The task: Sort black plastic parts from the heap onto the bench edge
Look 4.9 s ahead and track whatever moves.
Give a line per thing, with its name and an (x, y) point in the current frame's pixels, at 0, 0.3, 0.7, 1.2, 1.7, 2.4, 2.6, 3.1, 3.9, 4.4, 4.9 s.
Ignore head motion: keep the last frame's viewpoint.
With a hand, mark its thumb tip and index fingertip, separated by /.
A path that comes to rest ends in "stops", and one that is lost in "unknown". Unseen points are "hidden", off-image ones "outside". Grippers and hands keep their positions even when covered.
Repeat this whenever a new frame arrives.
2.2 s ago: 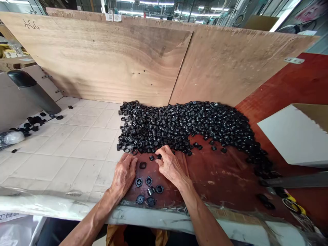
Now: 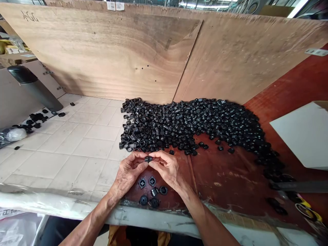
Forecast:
black plastic cap: (148, 159) (149, 160) (148, 161) (148, 160) (148, 160) (150, 162) (148, 159) (147, 159) (148, 158) (147, 160) (142, 204)
left hand: (148, 163)/(147, 158) (148, 163)/(147, 158) (148, 164)/(148, 160) (148, 164)/(146, 158) (148, 163)/(147, 158) (148, 164)/(150, 160) (147, 163)/(147, 157) (146, 162)/(147, 157) (147, 161)/(149, 157) (147, 162)/(150, 159) (141, 210)/(146, 201)
right hand: (150, 162)/(148, 157) (151, 162)/(149, 159) (152, 162)/(150, 159) (151, 162)/(150, 156) (151, 161)/(150, 155) (155, 156)/(151, 162) (153, 159)/(148, 157) (151, 159)/(149, 162) (151, 159)/(148, 159) (151, 161)/(149, 161) (145, 209)/(144, 208)

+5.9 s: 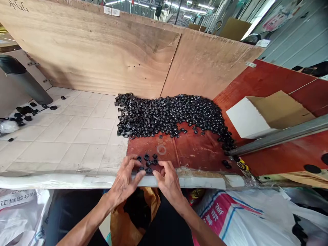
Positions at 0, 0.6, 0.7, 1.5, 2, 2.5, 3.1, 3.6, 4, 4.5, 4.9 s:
black plastic cap: hidden hidden hidden (134, 143) (142, 141) stops
left hand: (143, 172)/(143, 166) (147, 180)/(151, 175) (144, 185)/(148, 183) (136, 144)/(137, 141) (142, 143)/(141, 140) (143, 144)/(142, 141) stops
right hand: (156, 171)/(157, 165) (147, 188)/(146, 182) (147, 193)/(145, 189) (146, 150)/(145, 146) (145, 143)/(146, 141) (144, 143)/(143, 144) (145, 145)/(143, 142) (146, 144)/(143, 143) (146, 142)/(144, 142) (145, 145)/(147, 148) (145, 146)/(143, 146)

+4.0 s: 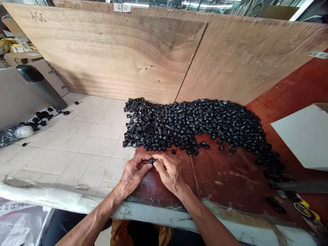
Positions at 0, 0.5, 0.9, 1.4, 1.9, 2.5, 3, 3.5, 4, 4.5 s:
black plastic cap: (152, 161) (150, 160) (150, 161) (164, 184) stops
black plastic cap: hidden hidden hidden hidden (145, 155) (149, 160) (152, 160) (153, 163) (155, 162) (154, 159)
small black plastic insert: hidden hidden hidden (175, 151) (160, 157) (154, 160) hidden hidden hidden hidden
left hand: (151, 164)/(152, 159) (149, 163)/(149, 158) (150, 164)/(151, 160) (146, 153)/(147, 146) (148, 154)/(148, 154) (148, 163)/(150, 157) (153, 165)/(151, 158) (154, 166)/(153, 161) (153, 165)/(154, 161) (152, 162)/(151, 159)
right hand: (155, 161)/(152, 159) (153, 164)/(155, 168) (153, 164)/(152, 164) (174, 153)/(172, 148) (161, 159)/(158, 157) (157, 163)/(156, 158) (158, 163)/(155, 160) (157, 160)/(156, 165) (159, 159)/(158, 168) (155, 164)/(159, 169)

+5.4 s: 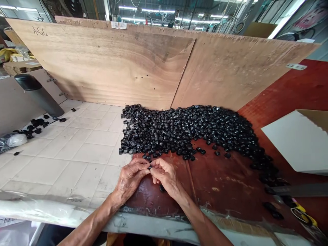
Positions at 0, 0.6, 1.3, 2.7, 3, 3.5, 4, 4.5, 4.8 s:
black plastic cap: (150, 167) (139, 209) stops
black plastic cap: hidden hidden hidden hidden (140, 175) (146, 177) stops
left hand: (148, 171)/(151, 170) (139, 183)/(135, 175) (149, 168)/(150, 149) (143, 180)/(145, 181) (142, 178)/(142, 174) (148, 184)/(145, 174) (148, 183)/(145, 173) (147, 183)/(143, 177) (148, 184)/(145, 177)
right hand: (151, 170)/(150, 169) (150, 174)/(153, 177) (150, 171)/(154, 152) (155, 176)/(150, 176) (158, 171)/(156, 168) (149, 178)/(151, 173) (154, 178)/(149, 174) (153, 178)/(146, 177) (151, 178)/(148, 170)

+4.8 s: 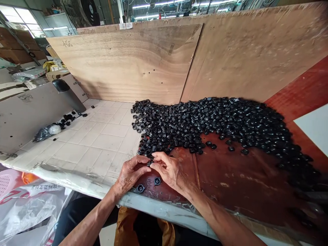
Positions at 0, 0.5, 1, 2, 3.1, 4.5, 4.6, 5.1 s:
black plastic cap: (150, 163) (150, 165) (151, 165) (149, 164) (150, 166) (149, 189) stops
right hand: (153, 164)/(151, 157) (154, 162)/(155, 170) (152, 168)/(152, 167) (153, 166)/(151, 166) (149, 166)/(150, 166) (156, 165)/(152, 164) (157, 163)/(152, 161) (153, 163)/(149, 158)

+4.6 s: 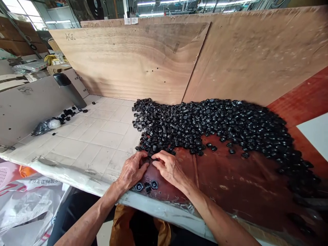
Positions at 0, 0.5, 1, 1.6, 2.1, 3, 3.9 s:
left hand: (146, 164)/(147, 157) (150, 165)/(147, 158) (149, 167)/(147, 161) (151, 170)/(148, 164) (148, 166)/(148, 162) stops

